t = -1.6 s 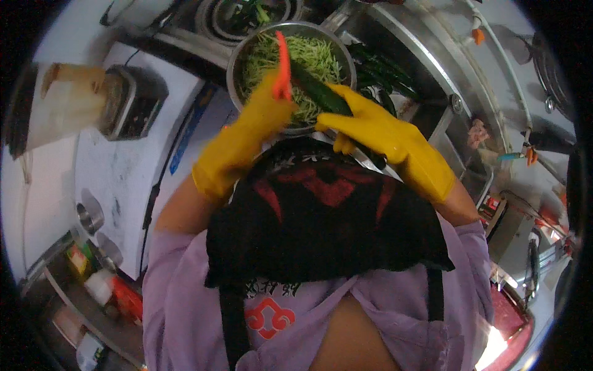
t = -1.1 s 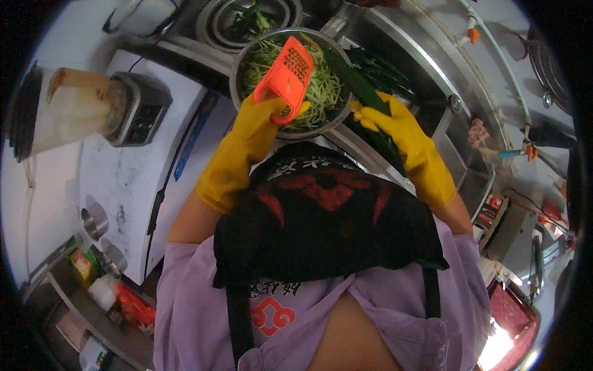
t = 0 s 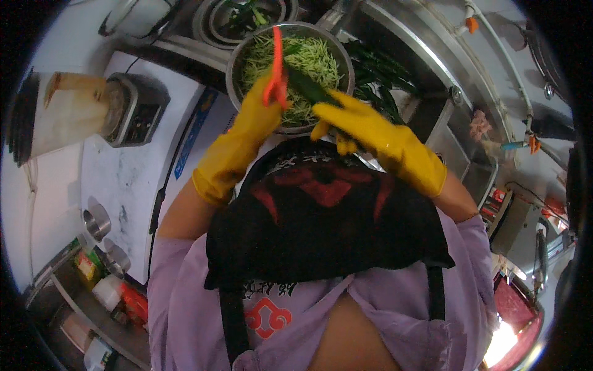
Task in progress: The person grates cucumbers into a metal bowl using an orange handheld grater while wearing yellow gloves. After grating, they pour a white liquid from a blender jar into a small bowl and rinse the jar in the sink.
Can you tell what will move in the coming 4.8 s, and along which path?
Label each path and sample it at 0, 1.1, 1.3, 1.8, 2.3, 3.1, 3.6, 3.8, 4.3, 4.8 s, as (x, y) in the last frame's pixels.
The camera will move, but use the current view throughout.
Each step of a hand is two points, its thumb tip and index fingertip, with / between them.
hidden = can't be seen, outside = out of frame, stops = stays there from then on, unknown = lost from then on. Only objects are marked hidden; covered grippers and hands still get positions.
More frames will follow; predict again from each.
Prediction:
orange handheld grater: (277, 67) (275, 72) (278, 69) (291, 80) (303, 88) (272, 63) (302, 83) (274, 66) stops
dark green cucumber: (317, 95) (325, 73) (309, 83) (316, 77) (322, 65) (290, 93) (320, 63) (291, 84) stops
left hand: (287, 105)/(290, 87) (278, 100)/(274, 70) (287, 104)/(286, 77) (288, 115)/(294, 107) (296, 129)/(303, 107) (276, 92)/(272, 67) (298, 122)/(301, 103) (289, 103)/(287, 80) (276, 93)/(272, 64) (281, 97)/(276, 72)
right hand: (322, 109)/(316, 102) (331, 87)/(322, 84) (316, 101)/(315, 100) (323, 88)/(323, 104) (321, 64)/(325, 94) (300, 114)/(295, 104) (323, 66)/(317, 78) (293, 98)/(289, 107) (303, 101)/(296, 106) (294, 98)/(298, 116)

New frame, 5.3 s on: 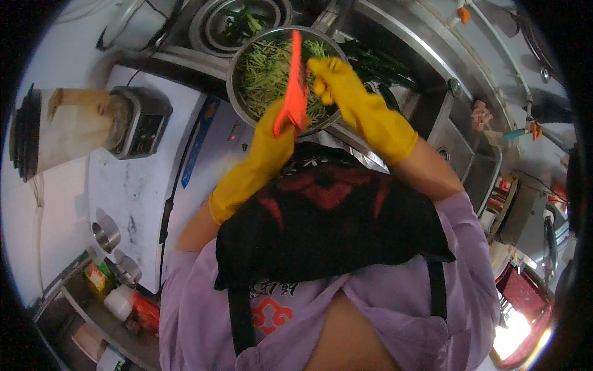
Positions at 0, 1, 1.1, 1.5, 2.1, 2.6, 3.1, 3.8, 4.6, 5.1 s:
orange handheld grater: (295, 83) (291, 75) (280, 65) (276, 80) (256, 80) (246, 85) (245, 85) (229, 82) (214, 81) (232, 71)
dark green cucumber: (310, 67) (311, 56) (294, 70) (295, 61) hidden hidden hidden hidden hidden hidden
left hand: (299, 126)/(294, 99) (289, 116)/(283, 85) (282, 104)/(274, 76) (282, 118)/(280, 98) (259, 116)/(253, 89) (245, 117)/(246, 97) (240, 117)/(240, 105) (236, 113)/(228, 94) (212, 113)/(212, 91) (252, 91)/(242, 82)
right hand: (313, 63)/(314, 81) (314, 49)/(310, 65) (304, 78)/(302, 97) (304, 57)/(300, 64) (335, 43)/(333, 50) (334, 97)/(332, 86) (334, 102)/(332, 86) (329, 65)/(321, 57) (315, 42)/(311, 39) (270, 91)/(268, 80)

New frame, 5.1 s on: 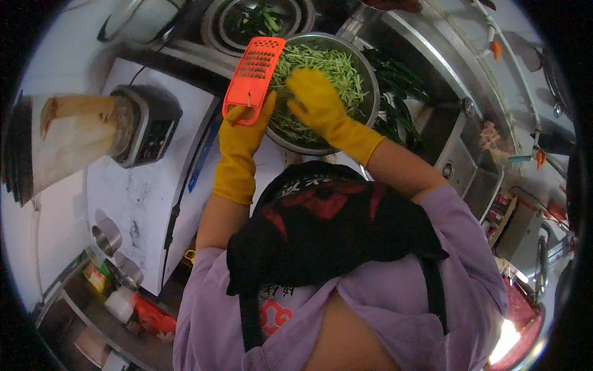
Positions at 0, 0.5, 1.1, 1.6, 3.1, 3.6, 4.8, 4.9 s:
orange handheld grater: (253, 80) (255, 77) (258, 73) (268, 72) (254, 70) (246, 75) (259, 71) (260, 72)
dark green cucumber: hidden hidden hidden (400, 117) (483, 78) (444, 70) (474, 82) (480, 85)
left hand: (274, 105)/(264, 92) (269, 104)/(263, 91) (273, 103)/(264, 91) (271, 116)/(271, 101) (263, 113)/(261, 102) (251, 114)/(250, 102) (261, 113)/(260, 100) (263, 115)/(261, 102)
right hand: (293, 104)/(290, 91) (315, 76)/(313, 64) (334, 111)/(327, 90) (409, 140)/(411, 135) (498, 60)/(493, 47) (459, 50)/(454, 44) (458, 68)/(459, 67) (467, 70)/(467, 68)

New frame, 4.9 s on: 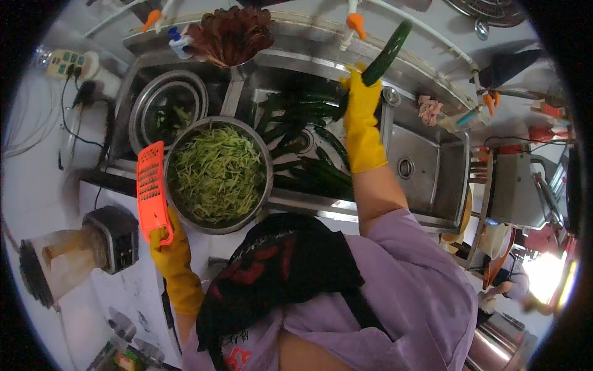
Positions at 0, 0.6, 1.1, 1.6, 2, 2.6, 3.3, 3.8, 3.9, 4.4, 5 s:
orange handheld grater: (154, 191) (155, 205) (194, 206) (189, 195) (194, 198) (175, 216) (169, 206) (193, 197) (207, 193) (219, 201) (210, 193)
dark green cucumber: (372, 72) (352, 80) (236, 200) (231, 212) (225, 205) (254, 160) (261, 171) (234, 196) (236, 188) (241, 193) (233, 191)
left hand: (167, 224)/(166, 212) (167, 241)/(163, 222) (211, 229)/(197, 204) (215, 217)/(205, 198) (210, 220)/(198, 197) (180, 240)/(173, 219) (163, 236)/(162, 224) (212, 223)/(199, 202) (222, 220)/(206, 199) (229, 226)/(215, 206) (227, 223)/(208, 197)
right hand: (348, 67)/(351, 63) (334, 99)/(331, 82) (261, 216)/(245, 181) (244, 229)/(239, 197) (235, 228)/(233, 197) (260, 179)/(253, 150) (275, 191)/(267, 165) (247, 214)/(246, 187) (247, 216)/(246, 188) (235, 215)/(240, 192) (225, 205)/(232, 188)

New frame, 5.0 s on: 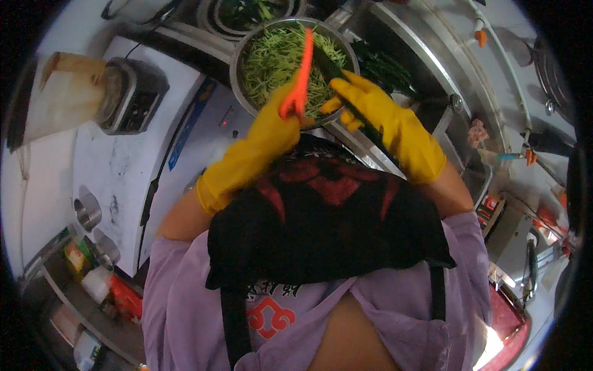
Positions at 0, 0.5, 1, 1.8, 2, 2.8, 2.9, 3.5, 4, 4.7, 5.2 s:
orange handheld grater: (302, 76) (303, 76) (276, 51) (308, 73) (289, 69) (305, 69) (273, 50) (300, 71) (291, 65) (284, 56) (289, 61)
dark green cucumber: (339, 83) (334, 73) (317, 95) (331, 58) (309, 67) (331, 50) (298, 83) (323, 53) (324, 53) (300, 89) (302, 79)
left hand: (305, 113)/(295, 80) (301, 116)/(301, 81) (287, 91)/(290, 63) (291, 107)/(296, 83) (288, 108)/(288, 78) (295, 102)/(297, 74) (287, 94)/(289, 68) (298, 103)/(297, 76) (288, 101)/(288, 70) (291, 98)/(295, 74) (292, 101)/(291, 74)
right hand: (333, 89)/(330, 83) (327, 77)/(323, 73) (336, 108)/(339, 93) (329, 68)/(324, 80) (312, 78)/(310, 86) (327, 69)/(326, 66) (317, 90)/(314, 87) (325, 64)/(319, 69) (337, 65)/(328, 61) (315, 91)/(313, 103) (310, 89)/(309, 95)

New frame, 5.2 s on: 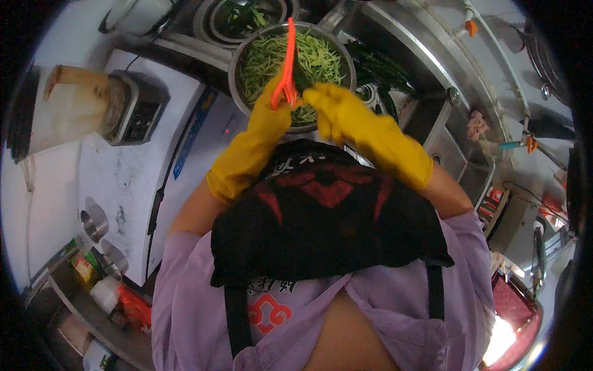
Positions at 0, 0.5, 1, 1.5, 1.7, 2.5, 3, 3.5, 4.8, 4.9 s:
orange handheld grater: (288, 65) (202, 56) (225, 71) (303, 81) (281, 63) (301, 81) (296, 80) (230, 68) (292, 87) (292, 87)
dark green cucumber: (301, 82) (286, 71) (315, 84) (321, 61) (295, 81) (317, 63) (322, 59) hidden hidden hidden
left hand: (293, 103)/(291, 77) (209, 96)/(204, 70) (230, 104)/(227, 80) (302, 119)/(298, 88) (292, 104)/(287, 74) (294, 116)/(296, 93) (284, 119)/(284, 91) (241, 98)/(235, 79) (352, 113)/(349, 104) (356, 123)/(352, 114)
right hand: (310, 91)/(308, 97) (292, 88)/(299, 72) (325, 98)/(322, 90) (324, 65)/(319, 79) (308, 87)/(309, 107) (319, 64)/(313, 77) (321, 52)/(318, 62) (277, 81)/(273, 74) (353, 81)/(324, 44) (339, 67)/(313, 40)

